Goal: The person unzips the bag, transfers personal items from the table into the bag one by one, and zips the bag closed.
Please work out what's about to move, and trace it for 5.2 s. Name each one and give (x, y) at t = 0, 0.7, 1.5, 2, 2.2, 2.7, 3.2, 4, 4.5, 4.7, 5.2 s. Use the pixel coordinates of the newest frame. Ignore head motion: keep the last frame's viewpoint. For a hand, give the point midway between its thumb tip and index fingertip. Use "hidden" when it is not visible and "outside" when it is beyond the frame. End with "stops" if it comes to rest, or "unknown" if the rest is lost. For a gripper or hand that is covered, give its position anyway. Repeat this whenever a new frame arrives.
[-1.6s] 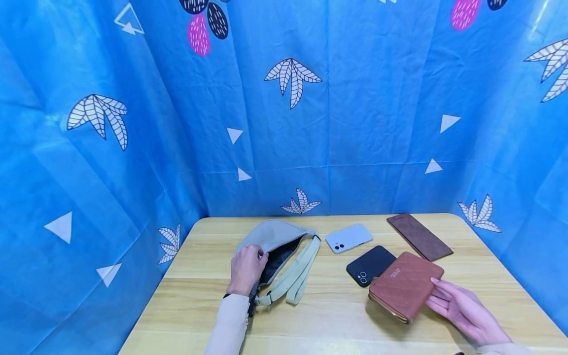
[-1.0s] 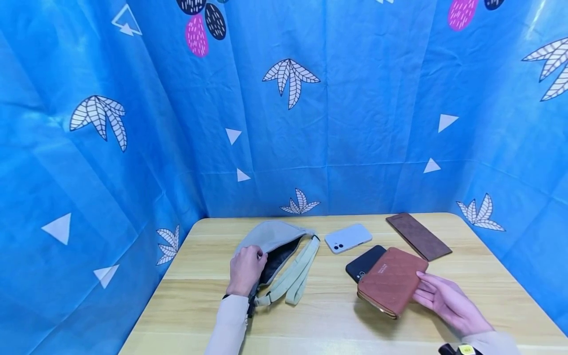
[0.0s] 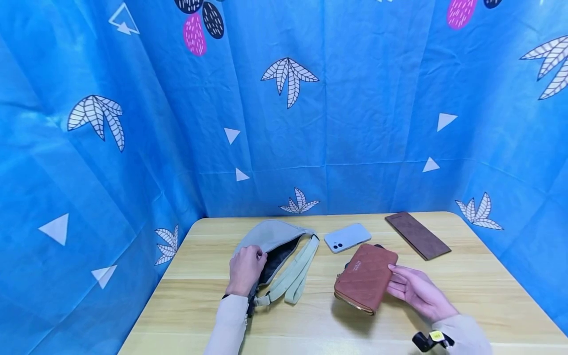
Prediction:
reddish-brown zip wallet: (366, 278) (349, 277) (327, 275) (314, 276) (311, 276) (305, 274) (296, 270) (289, 263) stops
right hand: (387, 268) (367, 267) (344, 265) (330, 264) (327, 265) (319, 262) (310, 258) (303, 252) (304, 250) (301, 251) (297, 250)

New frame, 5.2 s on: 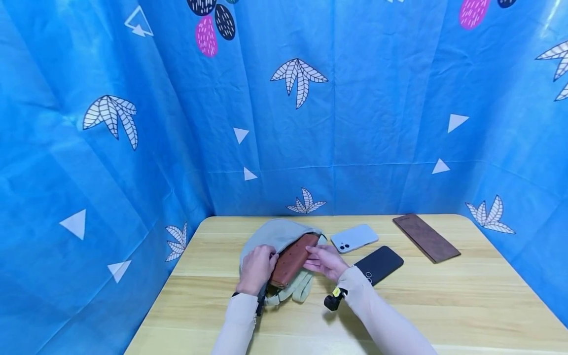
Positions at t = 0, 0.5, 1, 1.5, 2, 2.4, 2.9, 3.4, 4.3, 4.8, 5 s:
right hand: (304, 249) (299, 248) (295, 246) (290, 246) (289, 246) (288, 247) (289, 248) (291, 250) (306, 245) (346, 239) (359, 238)

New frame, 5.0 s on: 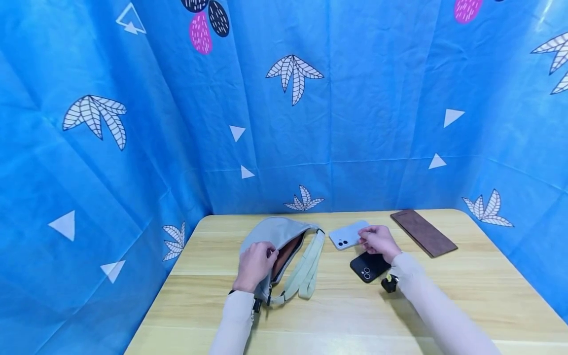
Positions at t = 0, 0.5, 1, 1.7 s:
right hand: (357, 235) (394, 229) (427, 234) (434, 238)

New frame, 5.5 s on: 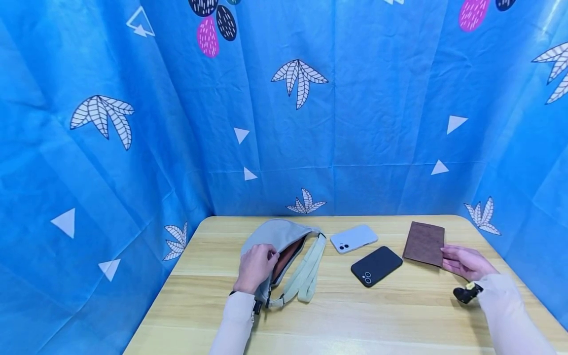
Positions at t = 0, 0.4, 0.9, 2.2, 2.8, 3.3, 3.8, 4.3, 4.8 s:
flat dark brown wallet: (424, 244) (424, 244) (424, 244) (419, 238) hidden hidden (400, 239) (391, 240) (380, 244)

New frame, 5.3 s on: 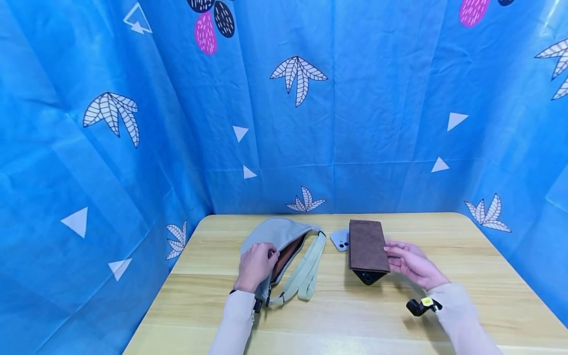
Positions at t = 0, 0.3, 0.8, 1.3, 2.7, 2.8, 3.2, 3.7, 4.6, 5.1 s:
flat dark brown wallet: (367, 246) (361, 248) (347, 253) (331, 261) (304, 264) (302, 264) (297, 263) (293, 261) (289, 257) (284, 258)
right hand: (382, 249) (375, 252) (360, 256) (343, 264) (314, 265) (312, 265) (308, 262) (304, 260) (291, 260) (285, 258)

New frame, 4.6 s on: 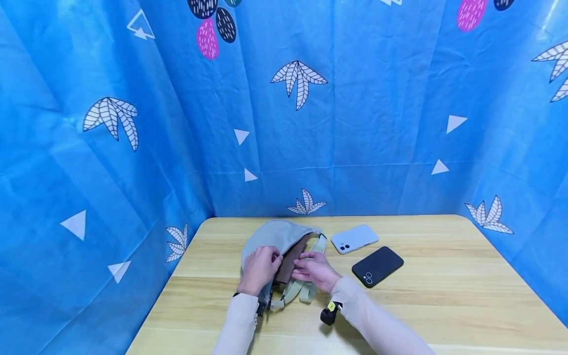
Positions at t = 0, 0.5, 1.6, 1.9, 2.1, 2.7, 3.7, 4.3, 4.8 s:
right hand: (292, 262) (286, 260) (278, 258) (279, 260) (279, 261) (290, 257) (344, 247) (353, 243) (355, 243)

